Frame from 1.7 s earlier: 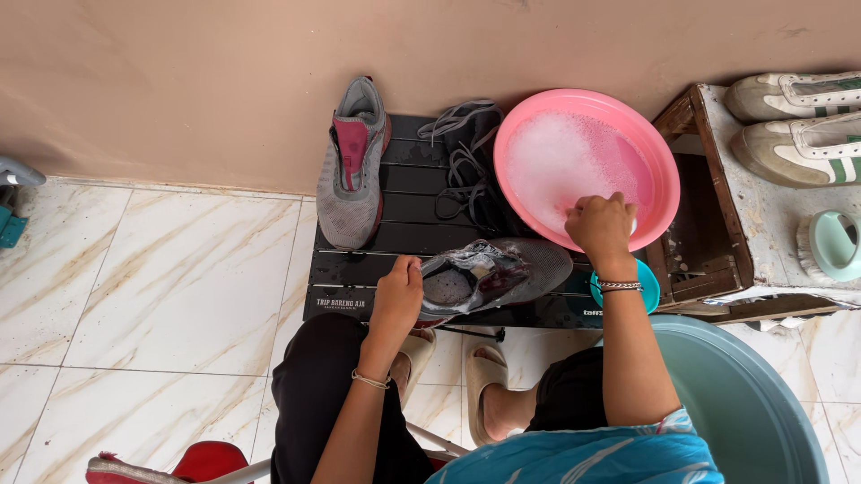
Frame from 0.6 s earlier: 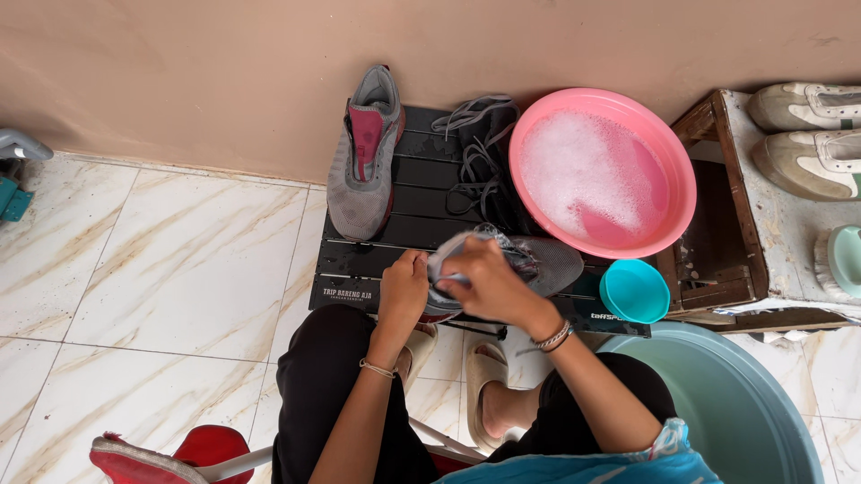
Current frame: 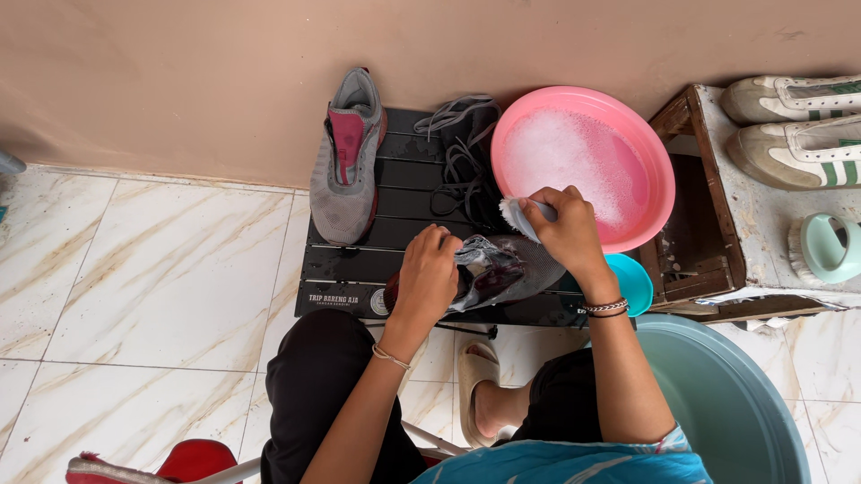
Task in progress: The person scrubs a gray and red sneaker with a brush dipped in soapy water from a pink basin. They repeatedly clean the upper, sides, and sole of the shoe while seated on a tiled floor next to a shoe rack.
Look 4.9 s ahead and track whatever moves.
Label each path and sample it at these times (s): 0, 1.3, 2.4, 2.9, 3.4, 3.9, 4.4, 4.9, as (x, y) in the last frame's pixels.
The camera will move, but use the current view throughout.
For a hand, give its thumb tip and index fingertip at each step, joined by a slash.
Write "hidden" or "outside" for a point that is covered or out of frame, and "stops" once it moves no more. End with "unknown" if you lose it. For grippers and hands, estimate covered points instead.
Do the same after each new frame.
small gray-blue scrub brush: (525, 216) (476, 273) (503, 273) (471, 278) (477, 275) (490, 271) (468, 268) (595, 204)
left hand: (452, 262)/(456, 246) (473, 304)/(467, 310) (451, 272)/(455, 273) (446, 261)/(449, 265) (445, 263)/(449, 265) (446, 263)/(450, 268) (447, 275)/(446, 280) (464, 272)/(468, 251)
right hand: (523, 203)/(528, 207) (467, 272)/(475, 273) (488, 277)/(493, 283) (463, 288)/(467, 292) (469, 291)/(472, 292) (482, 283)/(485, 283) (463, 268)/(463, 274) (587, 204)/(596, 202)

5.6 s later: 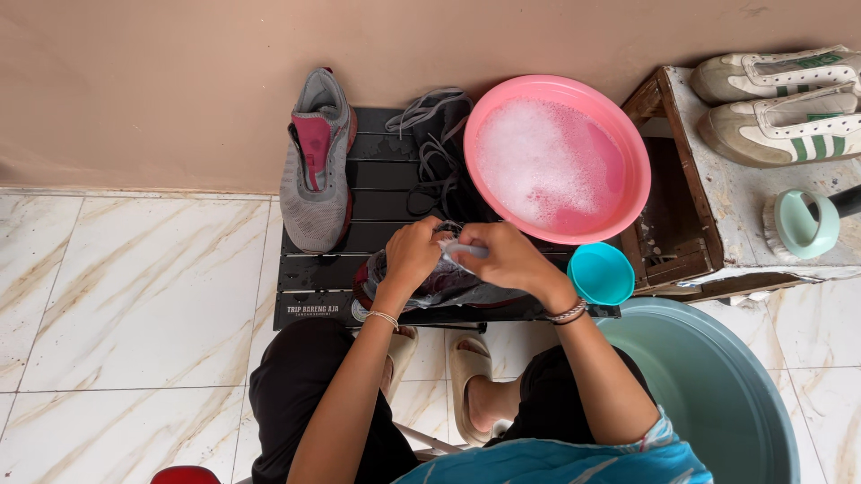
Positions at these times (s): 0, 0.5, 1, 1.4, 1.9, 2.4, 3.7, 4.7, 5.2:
gray and red sneaker: (449, 280) (448, 278) (448, 275) (449, 277) (452, 271) (454, 270) (438, 256) stops
small gray-blue scrub brush: (463, 251) (465, 244) (473, 247) (470, 253) (529, 203) (523, 213) (449, 270) (435, 275) (447, 275)
left hand: (438, 238)/(437, 219) (437, 230)/(439, 224) (439, 232)/(440, 224) (438, 232)/(444, 226) (480, 301)/(464, 292) (490, 319)/(473, 315) (441, 288)/(436, 273) (443, 294)/(443, 284) (447, 294)/(448, 280)
right hand: (458, 255)/(457, 256) (463, 246)/(466, 248) (470, 251)/(480, 258) (463, 259)/(470, 262) (521, 201)/(522, 205) (514, 215)/(514, 216) (436, 284)/(445, 277) (419, 278)/(440, 288) (440, 274)/(450, 283)

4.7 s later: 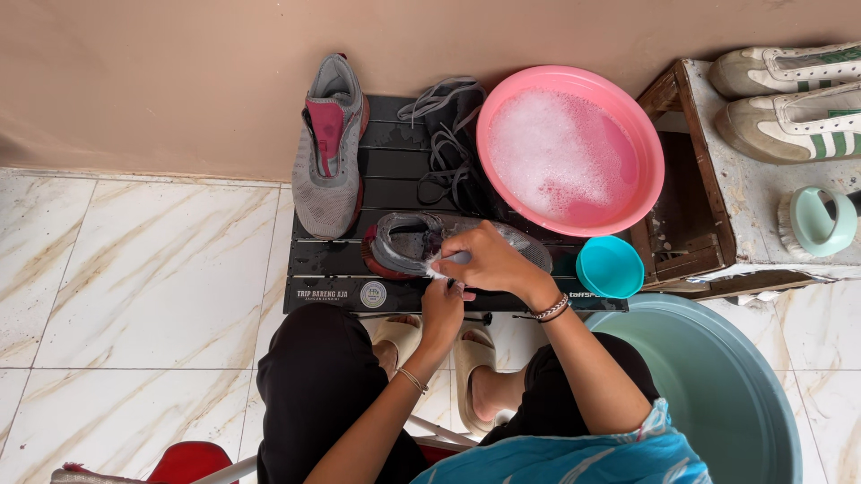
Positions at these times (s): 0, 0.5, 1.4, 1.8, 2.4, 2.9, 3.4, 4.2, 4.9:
small gray-blue scrub brush: (448, 262) (459, 263) (500, 228) (464, 267) (468, 260) (468, 265) (488, 249) (471, 260) (561, 196)
left hand: (453, 283)/(453, 274) (457, 283)/(458, 270) (454, 259)/(474, 269) (445, 273)/(461, 267) (448, 269)/(461, 265) (445, 270)/(460, 264) (447, 269)/(450, 264) (445, 265)/(448, 261) (466, 275)/(455, 278)
right hand: (432, 264)/(452, 275) (452, 263)/(462, 272) (498, 219)/(494, 225) (458, 269)/(454, 269) (461, 263)/(468, 267) (460, 271)/(464, 277) (485, 257)/(497, 258) (468, 263)/(480, 270) (541, 196)/(552, 199)

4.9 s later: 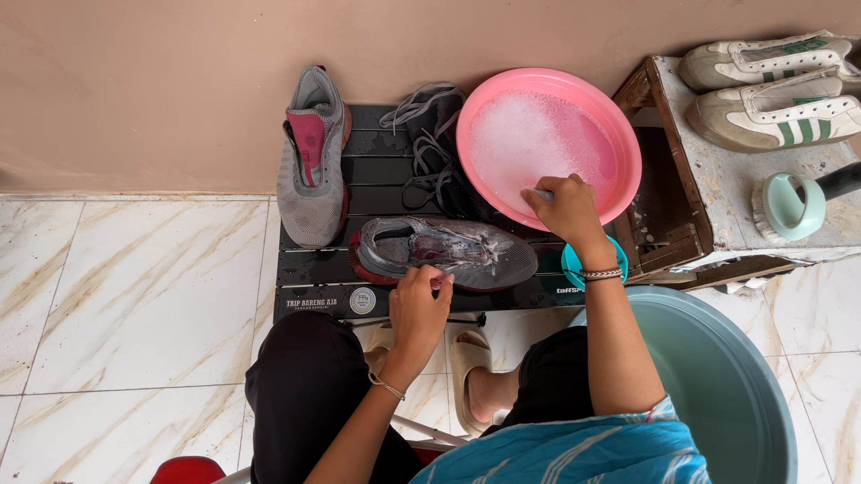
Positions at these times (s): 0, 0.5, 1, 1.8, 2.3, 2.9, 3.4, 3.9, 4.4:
small gray-blue scrub brush: (542, 196) (548, 187) (533, 190) (511, 202) (461, 238) (459, 238) (442, 235) (455, 241) (455, 217)
left hand: (453, 278)/(442, 281) (394, 280)/(346, 230) (430, 273)/(378, 229) (421, 249)/(379, 237) (423, 247)/(376, 234) (430, 261)/(382, 238) (442, 267)/(392, 237) (446, 269)/(397, 236) (439, 260)/(388, 231)
right hand: (523, 197)/(534, 199) (537, 189)/(548, 187) (538, 174)/(538, 183) (509, 187)/(511, 198) (453, 238)/(466, 240) (455, 234)/(469, 244) (426, 239)/(442, 249) (447, 243)/(465, 252) (467, 238)/(446, 216)

